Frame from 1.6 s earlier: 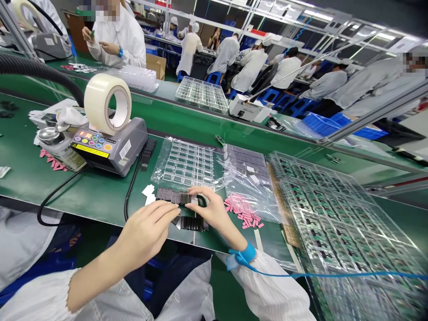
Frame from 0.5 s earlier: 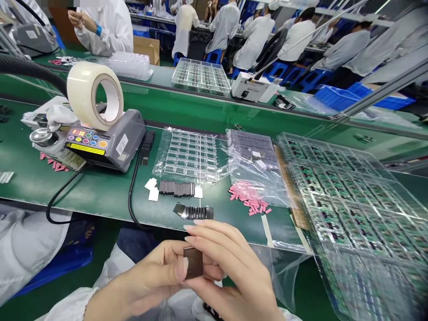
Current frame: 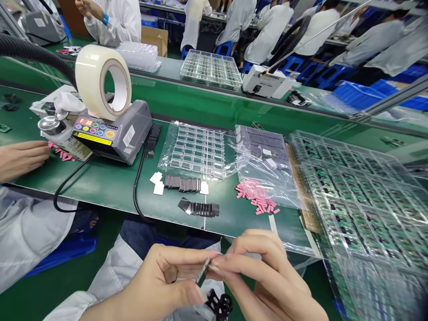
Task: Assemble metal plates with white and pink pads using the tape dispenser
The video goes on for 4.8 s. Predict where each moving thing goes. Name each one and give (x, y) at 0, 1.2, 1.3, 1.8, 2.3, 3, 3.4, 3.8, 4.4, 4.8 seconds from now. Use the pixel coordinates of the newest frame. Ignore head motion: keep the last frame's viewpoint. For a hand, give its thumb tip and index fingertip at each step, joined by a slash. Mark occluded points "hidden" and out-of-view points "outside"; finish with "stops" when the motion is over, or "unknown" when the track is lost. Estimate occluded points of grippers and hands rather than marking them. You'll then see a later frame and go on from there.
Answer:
dark square plate: (203, 272) (207, 282) (207, 283) (207, 286) (212, 284) (210, 292) (205, 263) (208, 271) (208, 277) (209, 278)
left hand: (210, 293)/(223, 252) (218, 314)/(225, 262) (219, 313)/(225, 265) (223, 315)/(229, 254) (228, 318)/(230, 249) outside/(237, 258) (215, 284)/(226, 251) (221, 299)/(224, 248) (225, 305)/(226, 247) (225, 308)/(228, 250)
right hand: (223, 254)/(217, 264) (222, 253)/(219, 269) (220, 253)/(219, 268) (221, 254)/(220, 274) (231, 259)/(223, 272) (222, 251)/(218, 278) (225, 250)/(219, 268) (220, 247)/(217, 256) (222, 250)/(216, 266) (224, 251)/(217, 268)

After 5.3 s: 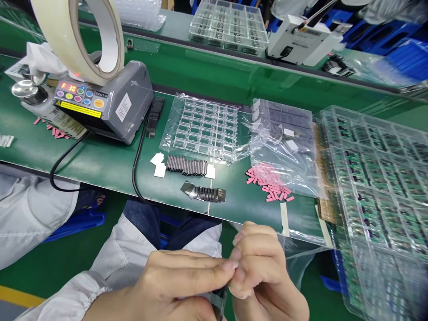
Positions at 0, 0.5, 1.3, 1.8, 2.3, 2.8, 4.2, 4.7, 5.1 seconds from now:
dark square plate: (219, 300) (219, 291) (222, 292) (220, 290) (190, 241) (184, 243) (219, 274) (229, 283) (234, 294)
clear protective film: hidden hidden hidden hidden (247, 267) (220, 223) hidden hidden hidden
left hand: (231, 309)/(259, 264) (240, 316)/(248, 256) (237, 319)/(242, 257) (237, 312)/(243, 257) (192, 248)/(202, 222) (179, 236)/(197, 230) (221, 294)/(228, 245) (216, 277)/(270, 289) (233, 301)/(274, 313)
right hand: (242, 264)/(231, 285) (237, 262)/(227, 275) (239, 260)/(226, 276) (241, 262)/(226, 274) (270, 269)/(267, 282) (231, 222)/(239, 222) (214, 274)/(212, 256) outside/(239, 250) outside/(237, 251)

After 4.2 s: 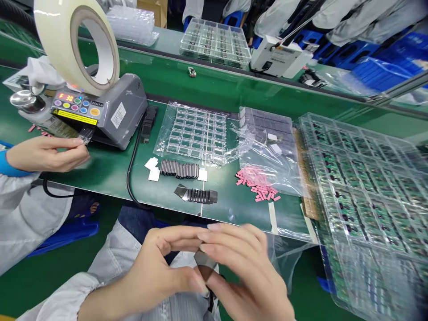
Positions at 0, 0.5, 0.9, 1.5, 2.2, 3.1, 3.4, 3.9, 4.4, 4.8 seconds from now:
dark square plate: (205, 264) (213, 270) (216, 278) (221, 284) (218, 280) (221, 287) (219, 269) (215, 248) (245, 139) (237, 142)
left hand: (206, 280)/(213, 238) (199, 262)/(250, 274) (212, 279)/(252, 293) (218, 295)/(251, 290) (228, 311)/(233, 261) (233, 317)/(241, 291) (209, 272)/(214, 239) (211, 252)/(220, 210) (226, 165)/(228, 159) (233, 165)/(231, 161)
right hand: (201, 265)/(199, 248) (217, 316)/(222, 240) outside/(221, 242) outside/(226, 252) (228, 256)/(227, 265) (233, 263)/(230, 277) (230, 264)/(229, 252) (208, 254)/(209, 236) (259, 138)/(247, 138) (245, 138)/(239, 138)

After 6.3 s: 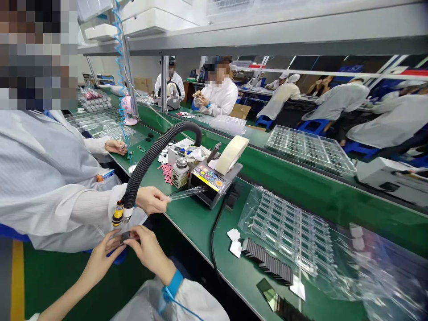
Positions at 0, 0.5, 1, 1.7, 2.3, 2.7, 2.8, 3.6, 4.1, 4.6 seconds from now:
dark square plate: (127, 236) (121, 234) (117, 237) (257, 317) outside outside outside outside outside outside
clear plastic square housing: (114, 242) (111, 241) (135, 254) (228, 304) (246, 319) (253, 308) (255, 309) outside outside outside
left hand: (123, 243)/(120, 232) (121, 238)/(124, 233) (116, 238)/(123, 243) outside/(242, 278) outside/(265, 313) outside/(270, 277) outside/(272, 275) outside/(287, 284) outside/(280, 282) outside/(292, 295)
right hand: (124, 243)/(124, 235) (117, 237)/(121, 232) (123, 226)/(116, 242) outside/(260, 301) outside/(276, 312) outside/(278, 320) outside/(280, 320) outside outside/(270, 310) outside

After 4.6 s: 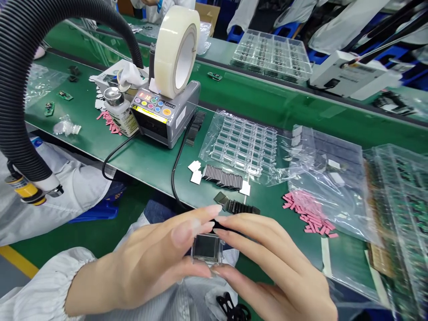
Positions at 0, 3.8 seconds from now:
right hand: (217, 258)/(217, 234) (168, 202)/(157, 193)

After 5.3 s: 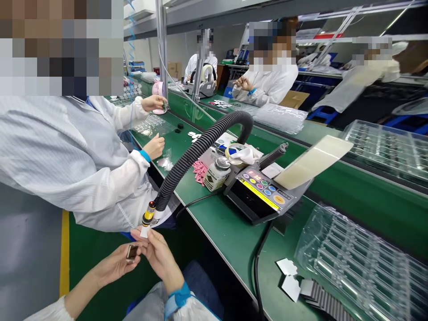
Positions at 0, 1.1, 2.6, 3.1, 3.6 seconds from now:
dark square plate: (132, 252) (173, 256) outside outside hidden
clear plastic square housing: (132, 253) (173, 257) outside outside outside
white square pad: (145, 231) (207, 301) hidden hidden outside
left hand: (134, 245)/(142, 243) (171, 253)/(177, 243) outside outside outside
right hand: (151, 230)/(142, 228) (215, 312)/(194, 278) unknown

